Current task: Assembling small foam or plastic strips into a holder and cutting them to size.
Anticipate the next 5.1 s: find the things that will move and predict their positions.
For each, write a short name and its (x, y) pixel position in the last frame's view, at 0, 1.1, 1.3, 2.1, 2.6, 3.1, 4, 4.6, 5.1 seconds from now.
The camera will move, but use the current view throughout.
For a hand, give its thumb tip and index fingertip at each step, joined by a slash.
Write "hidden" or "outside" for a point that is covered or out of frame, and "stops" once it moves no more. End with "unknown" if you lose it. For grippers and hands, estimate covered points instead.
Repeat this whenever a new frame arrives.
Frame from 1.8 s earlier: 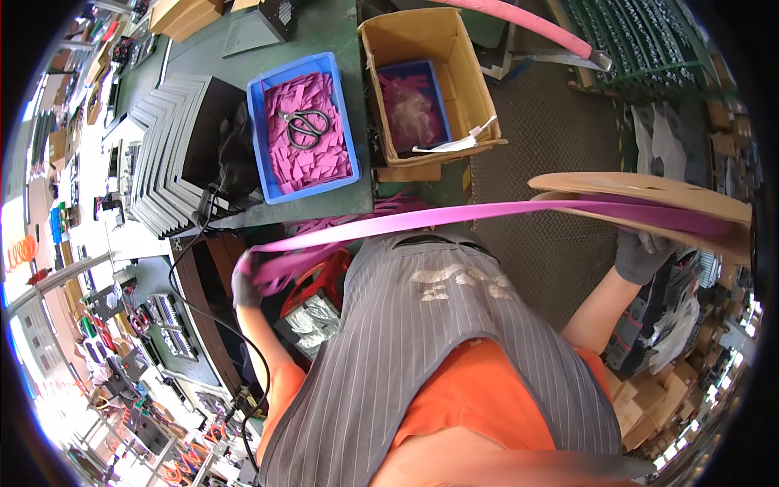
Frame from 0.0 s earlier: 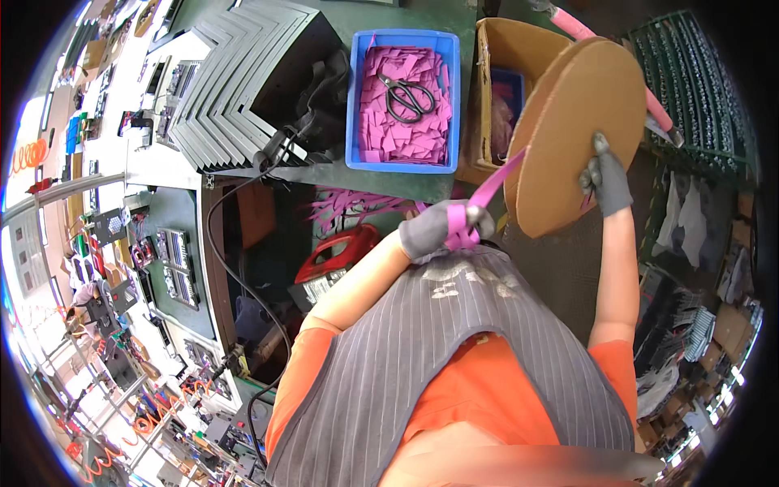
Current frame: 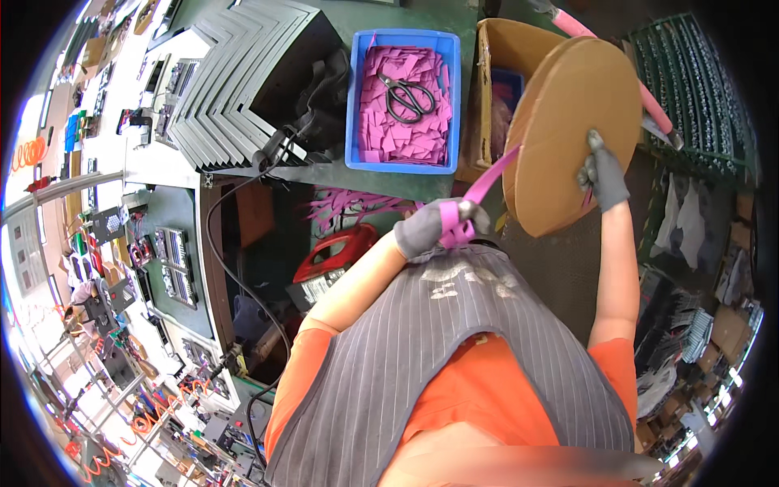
round cardboard reel: (575, 134) (544, 125) stops
black-handled scissors: (403, 95) (399, 88) (416, 87) (528, 162) (503, 152) (534, 123) (531, 129) stops
bundle of long pink strips: (454, 225) (441, 226) (443, 225) (454, 237) (449, 234) (427, 237) (354, 200) (351, 212) (353, 224)
left hand: (471, 207)/(480, 231) (445, 224)/(437, 217) (447, 224)/(440, 217) (455, 232)/(449, 226) (448, 232)/(440, 226) (439, 221)/(437, 205) (315, 157)/(348, 137) (349, 182)/(362, 154) (350, 189)/(365, 165)
right hand: (594, 132)/(587, 150) (414, 98)/(423, 82) (439, 89)/(430, 92) (534, 154)/(526, 168) (502, 140)/(505, 159) (543, 139)/(540, 103) (398, 168)/(385, 169) (389, 220)/(380, 216) (390, 229)/(375, 227)

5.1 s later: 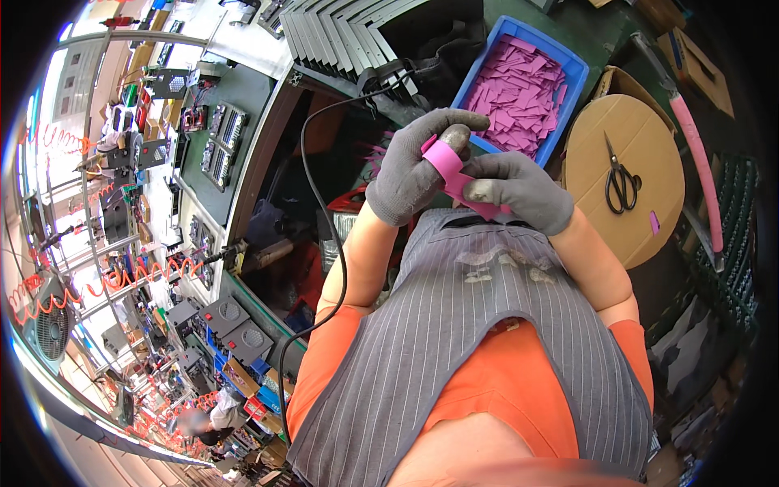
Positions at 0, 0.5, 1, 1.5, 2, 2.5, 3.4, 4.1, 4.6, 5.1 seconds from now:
bundle of long pink strips: (448, 168) (458, 176) (466, 178) (471, 186) (473, 183) (482, 184) (492, 193) (503, 192) (339, 123) (460, 155)
left hand: (469, 134)/(484, 123) (471, 146)/(491, 133) (487, 154)/(502, 133) (488, 166)/(506, 126) (505, 186)/(499, 104) (508, 195)/(515, 111) (475, 196)/(511, 212) (503, 211)/(515, 191) (338, 147)/(364, 142) (449, 174)/(469, 186)
right hand: (477, 190)/(462, 182) (484, 200)/(473, 183) (481, 192)/(483, 173) (486, 202)/(484, 186) (481, 195)/(485, 167) (490, 191)/(492, 173) (512, 209)/(495, 159) (521, 201)/(512, 175) (625, 191)/(636, 168) (617, 205)/(607, 162)

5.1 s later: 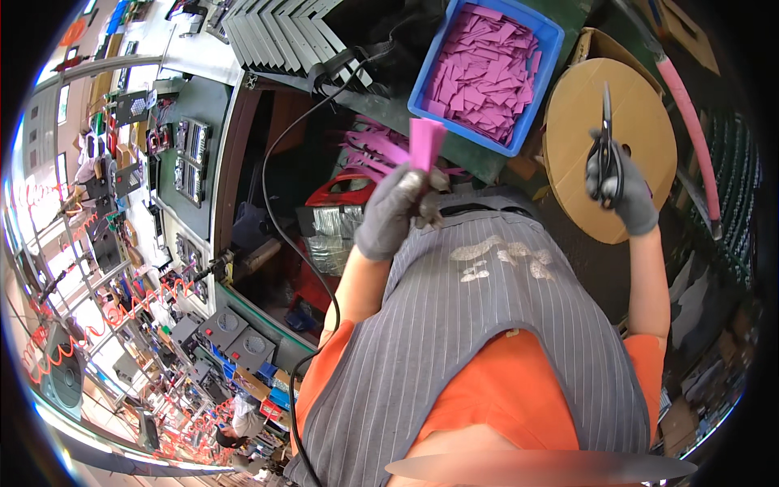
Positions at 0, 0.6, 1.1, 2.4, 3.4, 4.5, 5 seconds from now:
black-handled scissors: (607, 152) (544, 199) (544, 197) (571, 181) (552, 134) (567, 107) (565, 148)
bundle of long pink strips: (424, 149) (455, 159) (473, 168) (443, 154) (508, 193) (525, 144) (523, 108)
left hand: (412, 173)/(438, 181) (439, 178)/(465, 195) (455, 180)/(473, 196) (436, 178)/(454, 192) (497, 203)/(495, 183) (509, 161)/(515, 175) (517, 120)/(523, 141)
right hand: (608, 183)/(593, 134) (607, 212)/(510, 211) (601, 202)/(511, 212) (571, 210)/(533, 191) (553, 178)/(519, 138) (549, 135)/(547, 95) (567, 189)/(542, 137)

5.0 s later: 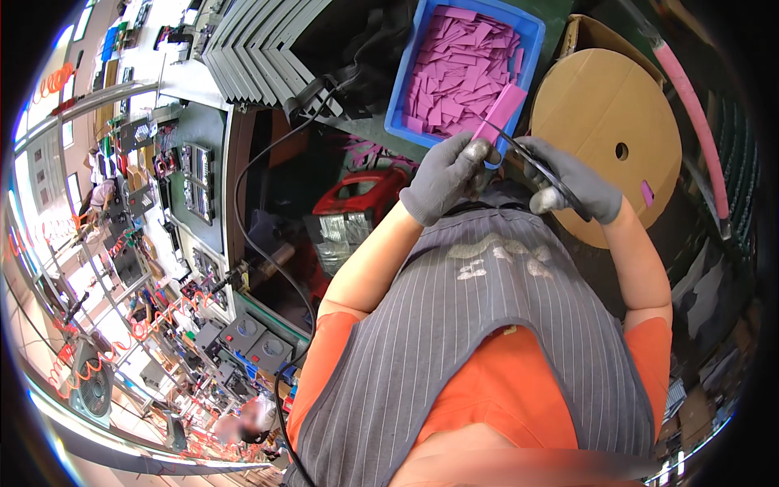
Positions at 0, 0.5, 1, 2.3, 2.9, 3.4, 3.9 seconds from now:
black-handled scissors: (537, 166) (532, 158) (529, 145) (557, 127) (523, 157) (522, 144) (509, 121)
bundle of long pink strips: (493, 124) (493, 117) (491, 109) (483, 114) (489, 115) (480, 120) (491, 147)
left hand: (485, 139)/(496, 158) (486, 137)/(497, 156) (484, 120)/(492, 139) (477, 131)/(487, 147) (482, 128)/(492, 144) (486, 121)/(489, 133) (503, 160)/(503, 136)
right hand: (537, 212)/(518, 150) (531, 202)/(514, 137) (520, 157)/(517, 146) (561, 141)/(540, 114) (520, 194)/(504, 142) (514, 159)/(517, 158) (501, 144)/(497, 114)

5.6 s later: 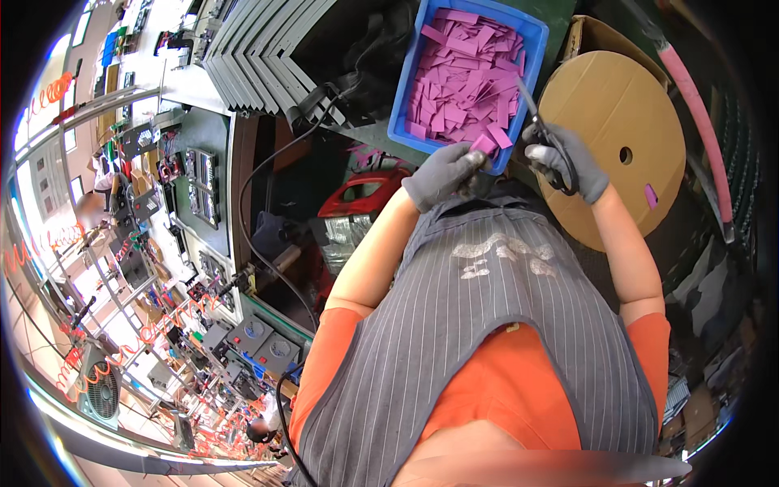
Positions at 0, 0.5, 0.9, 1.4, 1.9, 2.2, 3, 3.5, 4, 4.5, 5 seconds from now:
black-handled scissors: (544, 134) (548, 93) (541, 173) (536, 165) (533, 161) (541, 148) (570, 98) (544, 167) (541, 164) (539, 148) (538, 123)
bundle of long pink strips: (483, 146) (504, 140) (497, 122) (501, 128) (500, 127) (481, 137) (505, 130) (506, 127) (503, 129) (479, 132) (508, 156)
left hand: (484, 152)/(489, 167) (489, 160)/(498, 172) (486, 143)/(495, 161) (492, 151)/(497, 166) (492, 146)/(497, 162) (484, 143)/(489, 158) (490, 158)/(499, 177) (493, 153)/(500, 171) (490, 154)/(498, 173) (478, 144)/(484, 161) (501, 170)/(506, 179)
right hand: (537, 138)/(531, 140) (533, 119)/(528, 86) (536, 205)/(527, 158) (525, 200)/(518, 151) (522, 176)/(519, 160) (526, 156)/(528, 158) (561, 122)/(547, 85) (540, 210)/(528, 146) (535, 198)/(522, 146) (533, 163)/(535, 165) (526, 153)/(521, 117)

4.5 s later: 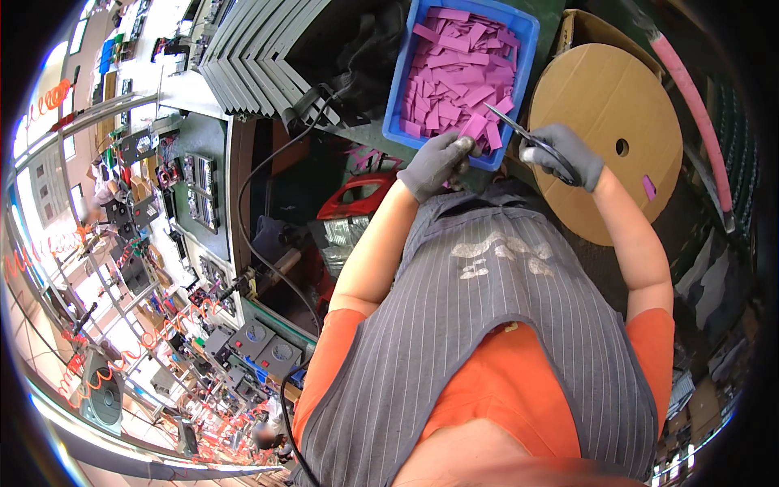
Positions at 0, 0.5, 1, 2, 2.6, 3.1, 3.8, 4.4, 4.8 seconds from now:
black-handled scissors: (534, 142) (531, 117) (554, 165) (532, 157) (531, 142) (527, 124) (561, 159) (532, 163) (533, 161)
bundle of long pink strips: (473, 129) (502, 152) (482, 115) (494, 123) (477, 125) (499, 159) (484, 115) (492, 126) (494, 126)
left hand: (472, 140)/(479, 157) (496, 166)/(501, 175) (468, 141)/(477, 158) (480, 146)/(485, 160) (477, 135)/(483, 149) (500, 172)/(506, 168) (472, 143)/(482, 162) (483, 150)/(489, 170) (484, 152)/(489, 171)
right hand: (529, 158)/(530, 160) (520, 147)/(514, 112) (546, 182)/(534, 139) (525, 188)/(510, 142) (519, 156)/(522, 156) (518, 156)/(509, 125) (561, 177)/(541, 149) (523, 200)/(511, 145) (523, 197)/(514, 150)

